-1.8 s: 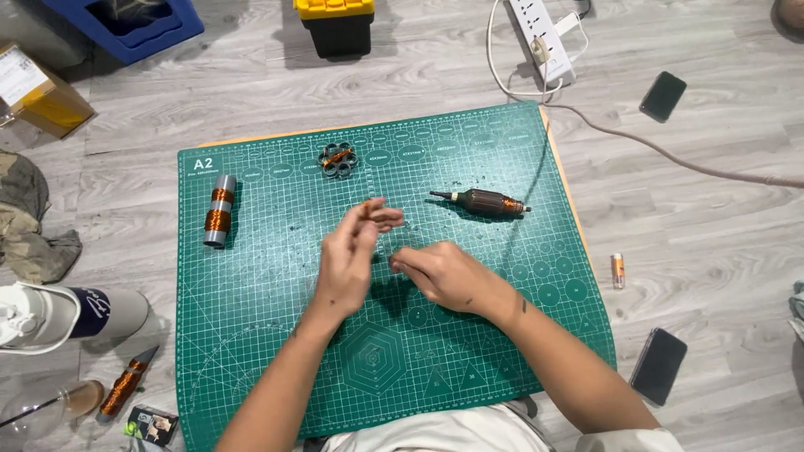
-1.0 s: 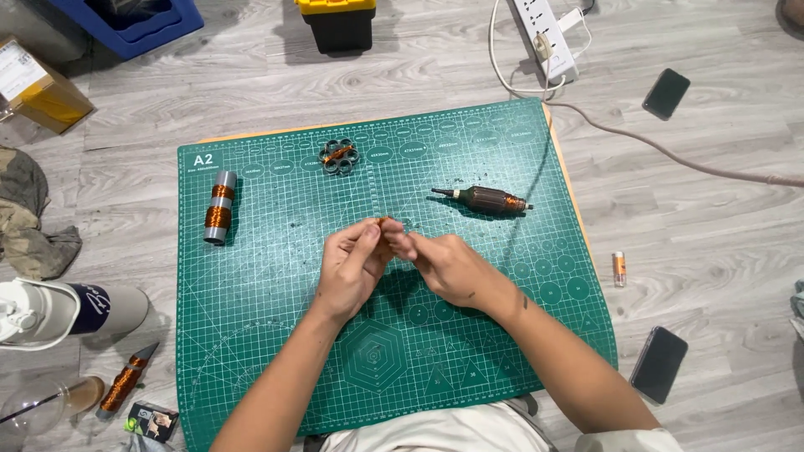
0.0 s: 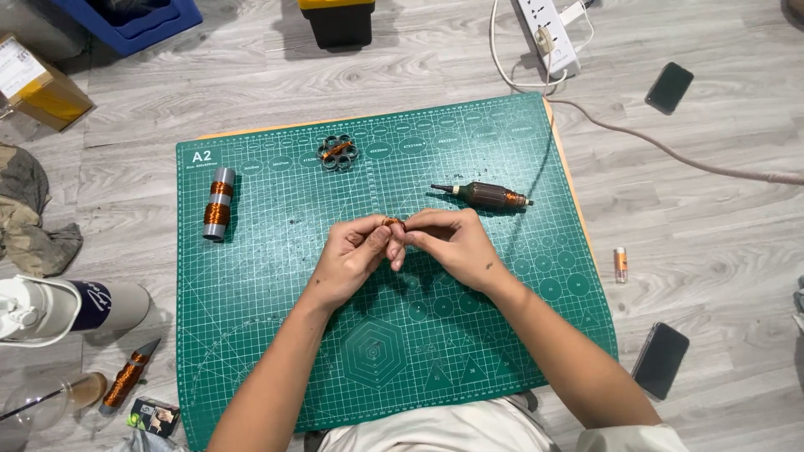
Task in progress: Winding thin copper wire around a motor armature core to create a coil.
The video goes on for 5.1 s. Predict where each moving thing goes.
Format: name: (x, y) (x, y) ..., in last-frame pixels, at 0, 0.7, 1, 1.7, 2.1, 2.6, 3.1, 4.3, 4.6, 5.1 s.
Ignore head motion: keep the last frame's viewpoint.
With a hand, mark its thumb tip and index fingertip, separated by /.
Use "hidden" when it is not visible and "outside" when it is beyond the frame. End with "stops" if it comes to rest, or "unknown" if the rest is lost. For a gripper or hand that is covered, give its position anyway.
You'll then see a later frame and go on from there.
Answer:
ring-shaped copper wire coil: (396, 226) (396, 260) (397, 270) (402, 225) (396, 224) (407, 218) (404, 222) (415, 211) (412, 207) (409, 202)
left hand: (390, 222)/(410, 234) (399, 268)/(411, 284) (400, 286)/(410, 294) (400, 230)/(403, 221) (388, 214)/(391, 208) (373, 202)/(394, 196) (401, 215)/(410, 212) (414, 228)/(413, 213) (411, 223)/(407, 201) (405, 214)/(397, 200)
right hand: (402, 238)/(390, 226) (397, 264)/(392, 249) (397, 272)/(395, 266) (407, 227)/(401, 218) (400, 228)/(395, 216) (412, 217)/(411, 205) (409, 215)/(400, 210) (429, 198)/(421, 207) (427, 194)/(418, 200) (425, 194)/(416, 197)

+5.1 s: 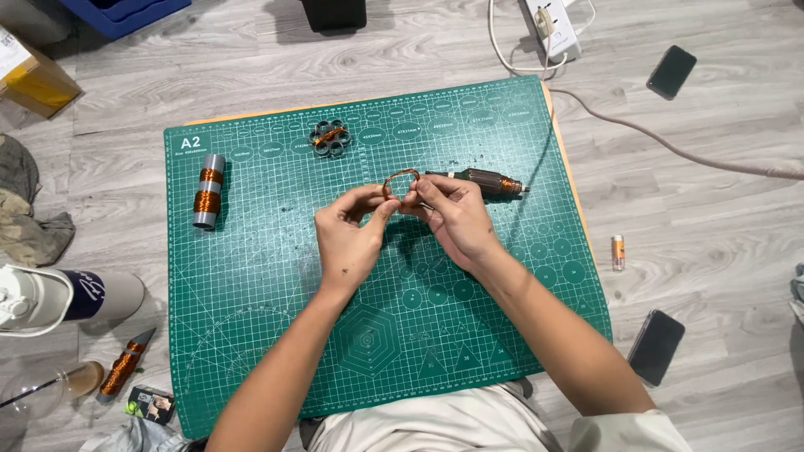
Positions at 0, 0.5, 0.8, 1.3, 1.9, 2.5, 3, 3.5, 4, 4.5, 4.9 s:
ring-shaped copper wire coil: (402, 188) (390, 205) (376, 199) (384, 199) (393, 206) (389, 211) (383, 207) (389, 213) (391, 211) (385, 203) (400, 212)
left hand: (397, 201)/(389, 186) (383, 197)/(387, 187) (367, 188)/(370, 180) (373, 191)/(378, 185) (382, 200)/(386, 193) (384, 204)/(391, 197) (373, 200)/(381, 193) (380, 201)/(383, 194) (382, 201)/(387, 194) (375, 190)/(376, 182) (391, 199)/(394, 190)
right hand: (418, 180)/(409, 183) (396, 196)/(390, 191) (403, 196)/(396, 191) (393, 212)/(391, 207) (394, 229)/(390, 230) (396, 212)/(391, 207) (400, 208)/(399, 204) (403, 216)/(389, 225) (392, 224)/(383, 224) (401, 220)/(392, 194) (387, 219)/(384, 209)

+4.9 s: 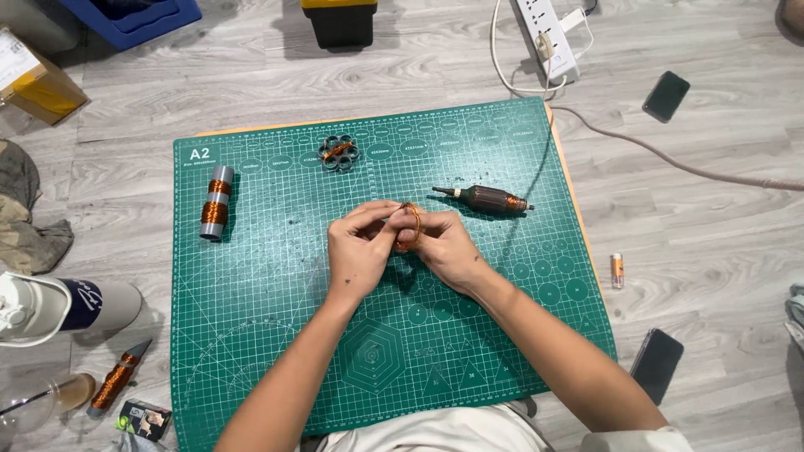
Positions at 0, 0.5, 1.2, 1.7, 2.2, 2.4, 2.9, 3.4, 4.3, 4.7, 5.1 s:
ring-shaped copper wire coil: (408, 227) (384, 219) (382, 218) (401, 231) (404, 236) (404, 236) (411, 233) (415, 223) (410, 227) (410, 229) (406, 232)
left hand: (400, 215)/(402, 206) (374, 207)/(377, 200) (370, 204)/(373, 199) (392, 217)/(398, 212) (397, 222)/(399, 220) (399, 225)/(402, 222) (409, 232)/(410, 215) (401, 231)/(402, 215) (392, 226)/(398, 221) (401, 239)/(401, 228) (407, 234)/(400, 220)
right hand: (395, 234)/(392, 224) (399, 231)/(391, 229) (408, 243)/(396, 202) (402, 227)/(394, 210) (406, 221)/(405, 215) (410, 220)/(406, 218) (416, 215)/(412, 213) (425, 209)/(424, 207) (421, 215)/(417, 214) (419, 219)/(415, 219) (416, 220)/(413, 220)

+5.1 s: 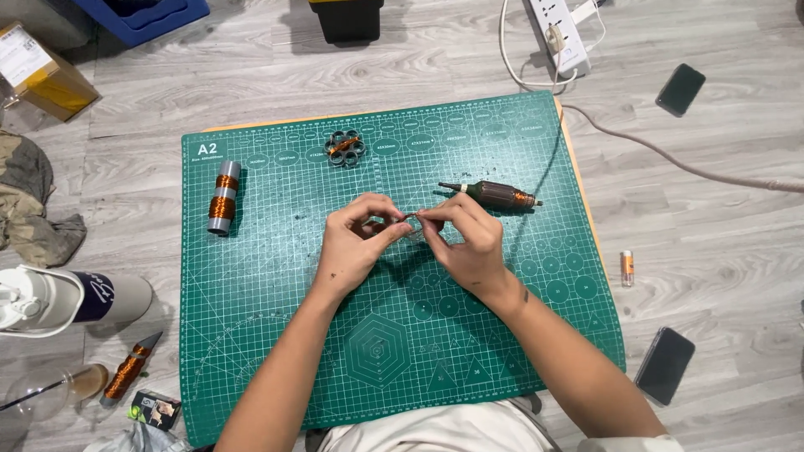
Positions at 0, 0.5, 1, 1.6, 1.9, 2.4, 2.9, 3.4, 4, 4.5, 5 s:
ring-shaped copper wire coil: (411, 226) (404, 229) (410, 227) (405, 223) (397, 225) (406, 224) (398, 221) (403, 222) (398, 219) (396, 226) (391, 224)
left hand: (412, 228)/(405, 214) (399, 222)/(407, 211) (403, 232)/(404, 219) (397, 238)/(399, 219) (393, 226)/(395, 214) (403, 236)/(405, 231) (395, 222)/(391, 226) (397, 219)/(405, 215) (393, 212)/(399, 212) (390, 216)/(399, 215) (388, 211)/(395, 209)
right hand: (422, 214)/(418, 214) (415, 223)/(411, 220) (423, 213)/(414, 213) (412, 205)/(407, 208) (403, 213)/(398, 213) (411, 208)/(407, 211) (411, 211)/(407, 211) (410, 208)/(405, 209) (408, 209)/(406, 208) (406, 218)/(403, 214) (409, 224)/(399, 221)

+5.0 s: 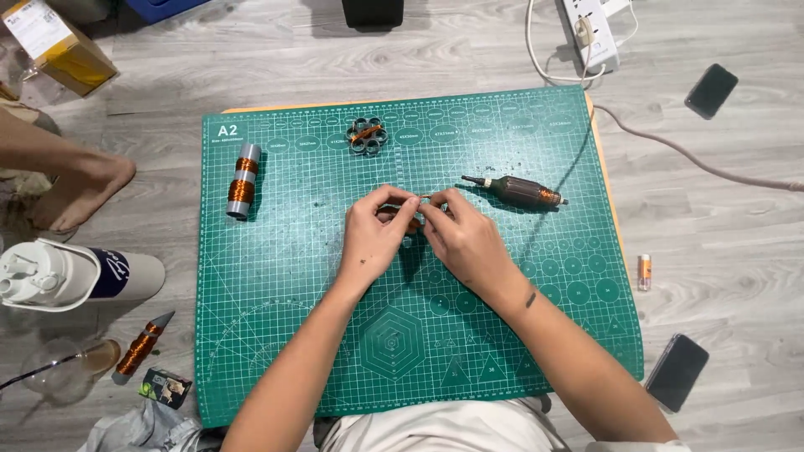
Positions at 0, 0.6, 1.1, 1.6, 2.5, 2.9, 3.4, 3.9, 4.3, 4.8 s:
ring-shaped copper wire coil: (415, 216) (420, 216) (423, 221) (427, 235) (419, 212) (421, 213) (431, 230) (425, 227) (425, 227) (409, 217)
left hand: (413, 202)/(419, 201) (418, 204)/(421, 205) (416, 203)/(421, 203) (420, 216)/(426, 211) (412, 203)/(411, 200) (416, 203)/(417, 201) (425, 215)/(428, 211) (417, 216)/(424, 210) (417, 217)/(422, 214) (404, 200)/(406, 200)
right hand: (433, 217)/(422, 214) (427, 221)/(426, 221) (436, 209)/(421, 206) (442, 201)/(433, 200) (426, 224)/(421, 217) (451, 196)/(437, 200) (423, 226)/(420, 227) (440, 206)/(431, 197) (439, 207)/(435, 205) (426, 220)/(423, 220)

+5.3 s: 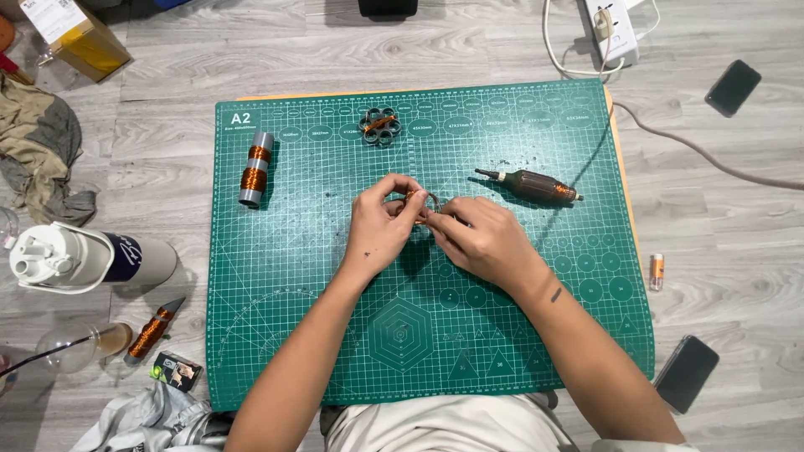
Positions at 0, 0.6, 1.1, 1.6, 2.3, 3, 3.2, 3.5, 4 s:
ring-shaped copper wire coil: (426, 208) (429, 213) (432, 214) (439, 228) (433, 216) (429, 216) (428, 217) (439, 218) (440, 227)
left hand: (422, 195)/(424, 192) (429, 203)/(436, 184) (423, 199)/(433, 194) (433, 206)/(441, 206) (427, 211)/(430, 206) (426, 207)/(435, 195) (425, 206)/(434, 196) (427, 207)/(440, 201) (435, 210)/(442, 206)
right hand: (431, 224)/(430, 221) (438, 220)/(436, 214) (444, 208)/(440, 198) (442, 219)/(433, 218) (443, 211)/(441, 209) (441, 220)/(439, 213) (438, 220)/(439, 215) (463, 197)/(447, 192) (450, 214)/(440, 210)

